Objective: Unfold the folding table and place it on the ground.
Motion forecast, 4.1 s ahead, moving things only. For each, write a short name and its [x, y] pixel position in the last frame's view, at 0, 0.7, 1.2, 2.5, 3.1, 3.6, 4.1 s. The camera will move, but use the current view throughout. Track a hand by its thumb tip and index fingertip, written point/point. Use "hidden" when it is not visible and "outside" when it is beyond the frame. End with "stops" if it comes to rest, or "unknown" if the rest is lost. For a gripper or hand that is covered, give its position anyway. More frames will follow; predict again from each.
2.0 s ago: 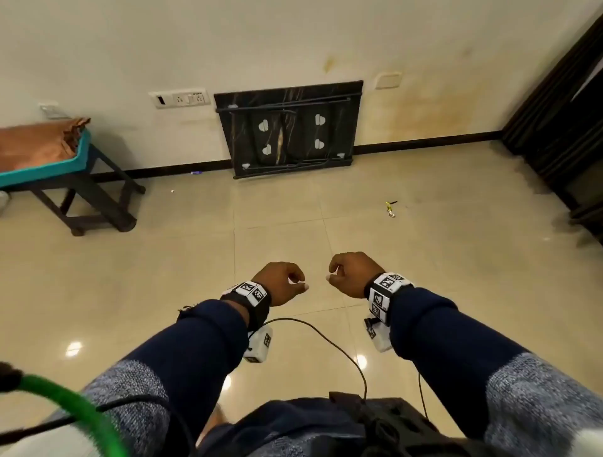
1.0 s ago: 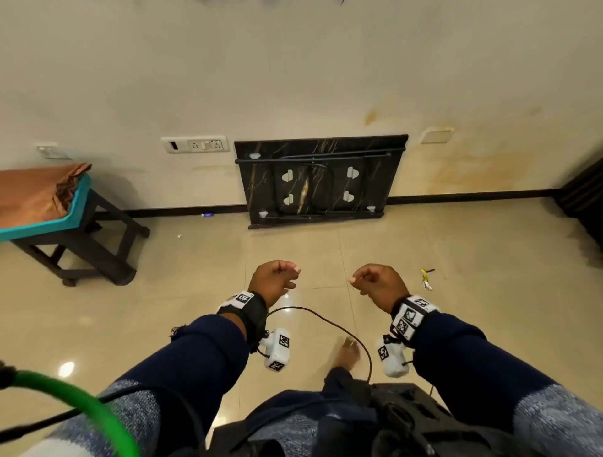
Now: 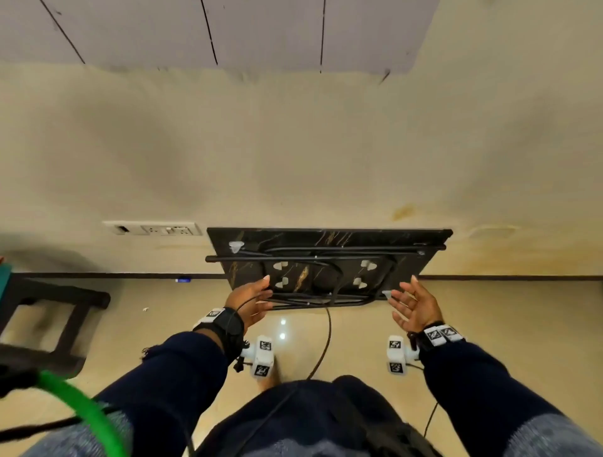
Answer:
black marble-patterned folding table: [325, 269] [325, 269] [317, 268] [319, 297] [324, 298] [325, 293] [329, 301]
left hand: [271, 279]/[273, 287] [313, 244]/[310, 258] [305, 235]/[302, 253] [305, 258]/[289, 283] [305, 257]/[284, 282] [282, 249]/[275, 271] [285, 267]/[285, 275]
right hand: [408, 277]/[396, 285] [351, 249]/[360, 229] [358, 253]/[358, 229] [372, 254]/[378, 290] [360, 261]/[374, 287] [376, 252]/[387, 285] [379, 266]/[384, 292]

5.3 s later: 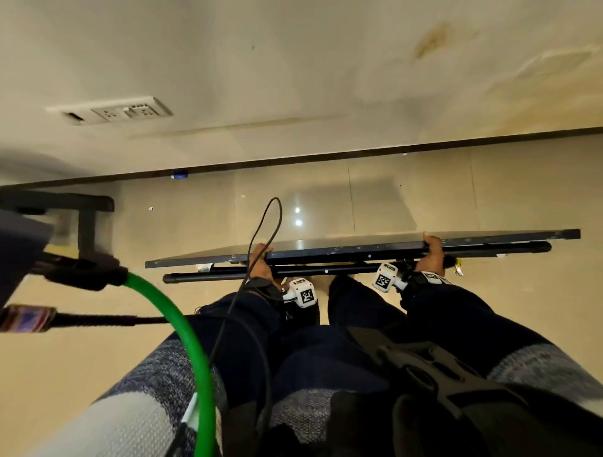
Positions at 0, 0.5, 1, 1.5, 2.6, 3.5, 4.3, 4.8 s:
black marble-patterned folding table: [353, 251] [367, 372] outside outside outside outside outside outside
left hand: [274, 245]/[275, 255] [282, 373]/[282, 386] outside outside outside outside outside outside
right hand: [425, 238]/[426, 251] [443, 358]/[441, 355] outside outside outside outside outside outside

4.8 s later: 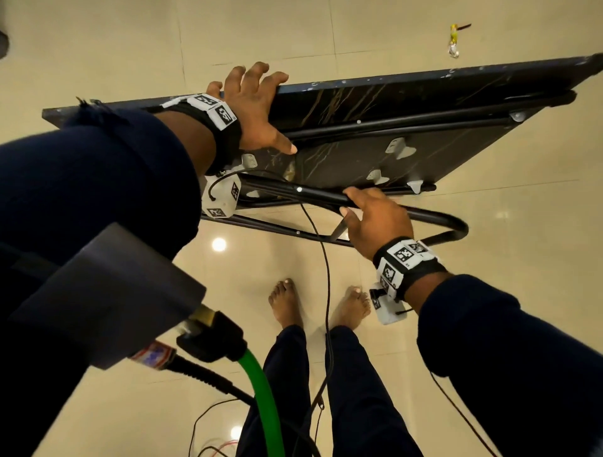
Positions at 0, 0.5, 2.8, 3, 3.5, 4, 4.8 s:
black marble-patterned folding table: [325, 146] [326, 166] [319, 142] [322, 140] [322, 141] [320, 138] [319, 152]
left hand: [293, 148]/[282, 74] [295, 173]/[283, 99] [296, 94]/[282, 75] [297, 93]/[285, 76] [294, 84]/[282, 71] [296, 91]/[283, 75] [297, 115]/[286, 93]
right hand: [346, 209]/[347, 191] [308, 273]/[300, 259] [165, 236]/[163, 189] [170, 241]/[158, 185] [283, 162]/[281, 120] [285, 198]/[283, 178] [301, 237]/[300, 222]

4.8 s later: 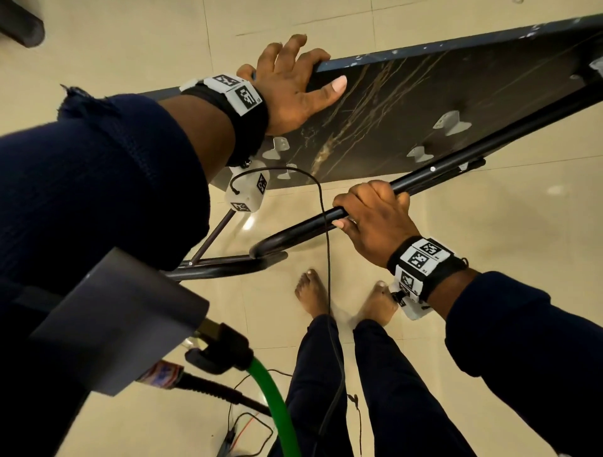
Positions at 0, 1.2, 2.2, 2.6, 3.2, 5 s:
black marble-patterned folding table: [363, 127] [385, 128] [399, 125] [400, 126] [398, 124] [374, 116]
left hand: [340, 84]/[325, 59] [339, 96]/[323, 61] [334, 132]/[321, 55] [334, 140]/[323, 57] [333, 145]/[323, 62] [348, 57]/[323, 78]
right hand: [340, 222]/[338, 206] [482, 228]/[489, 227] [593, 192]/outside [585, 189]/[597, 156] [569, 188]/[574, 157] [515, 122]/[534, 133]

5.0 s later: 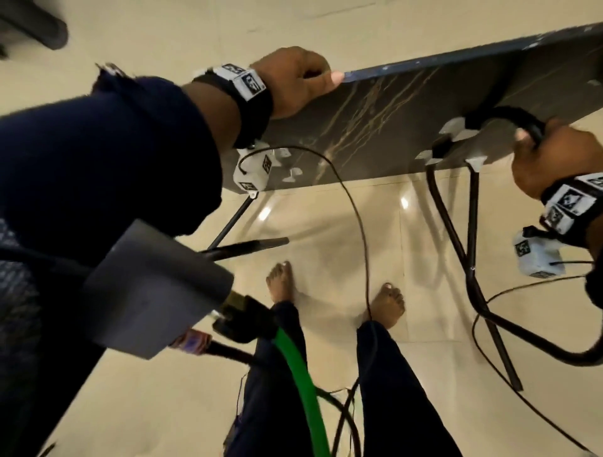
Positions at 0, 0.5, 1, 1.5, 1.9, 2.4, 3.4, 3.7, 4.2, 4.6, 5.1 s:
black marble-patterned folding table: [369, 127] [346, 134] [321, 142] [294, 150] [289, 149] [286, 149] [316, 149] [317, 147] [304, 153] [313, 152] [370, 146]

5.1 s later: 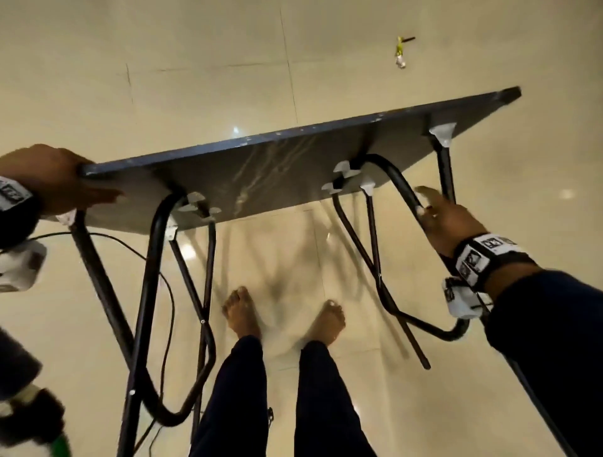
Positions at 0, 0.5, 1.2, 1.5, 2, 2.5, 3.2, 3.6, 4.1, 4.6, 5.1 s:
black marble-patterned folding table: [275, 175] [299, 199] [278, 179] [270, 172] [267, 161] [276, 164] [288, 197] [288, 199] [291, 194] [282, 189] [267, 185]
right hand: [415, 210]/[422, 190] [406, 245]/[410, 235] [388, 187]/[398, 194] [382, 173]/[393, 189] [383, 166]/[395, 181] [382, 178]/[394, 196] [389, 208]/[399, 220] [388, 217]/[397, 230] [384, 208]/[391, 224] [386, 175]/[388, 200] [270, 259]/[268, 224]

